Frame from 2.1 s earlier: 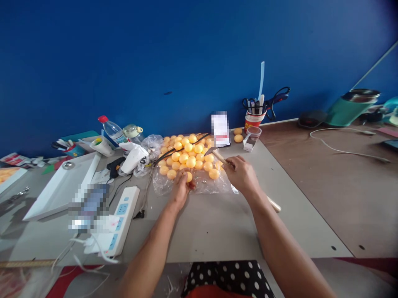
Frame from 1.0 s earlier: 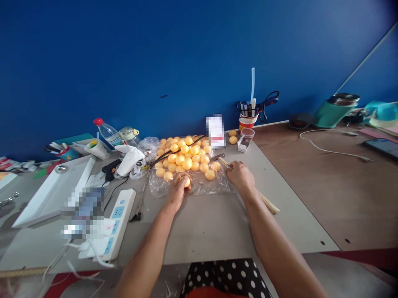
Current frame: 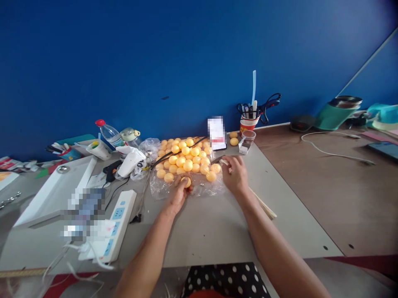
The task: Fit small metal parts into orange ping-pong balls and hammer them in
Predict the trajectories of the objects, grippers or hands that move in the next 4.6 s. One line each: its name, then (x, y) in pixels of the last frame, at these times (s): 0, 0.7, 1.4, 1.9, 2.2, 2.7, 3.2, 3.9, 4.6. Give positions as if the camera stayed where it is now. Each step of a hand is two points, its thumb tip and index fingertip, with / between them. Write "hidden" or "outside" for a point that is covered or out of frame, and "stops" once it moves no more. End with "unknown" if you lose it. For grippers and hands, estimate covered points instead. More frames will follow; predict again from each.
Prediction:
left hand: (189, 178)/(188, 178) (183, 174)/(185, 177) (184, 174)/(187, 177) (183, 173)/(187, 177) (183, 173)/(188, 178) (184, 174)/(188, 178) (185, 175)/(188, 177) stops
right hand: (224, 165)/(221, 160) (208, 183)/(205, 185) (204, 185)/(204, 187) (208, 184)/(205, 184) (206, 184)/(203, 185) (204, 188)/(203, 188) (199, 195)/(191, 195) (202, 188)/(199, 173) (200, 194)/(190, 174)

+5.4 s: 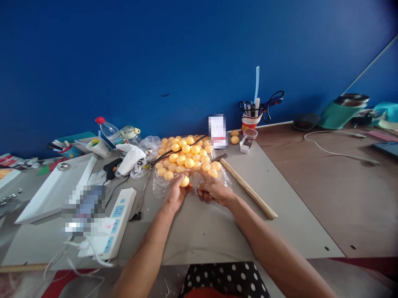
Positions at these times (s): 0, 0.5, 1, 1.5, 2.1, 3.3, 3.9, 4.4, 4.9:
orange ping-pong ball: (184, 181) (184, 181) (183, 181) (185, 181) (186, 182) (190, 179) (188, 179) (191, 177) (192, 177)
left hand: (186, 175)/(187, 175) (185, 174)/(185, 175) (185, 174)/(185, 175) (185, 175)/(187, 176) (186, 177)/(188, 176) (190, 179)/(192, 174) (185, 174)/(190, 170) (191, 180)/(191, 168) (195, 182)/(193, 172)
right hand: (197, 187)/(194, 174) (197, 190)/(193, 178) (196, 187)/(192, 179) (200, 179)/(203, 183) (201, 181)/(199, 179) stops

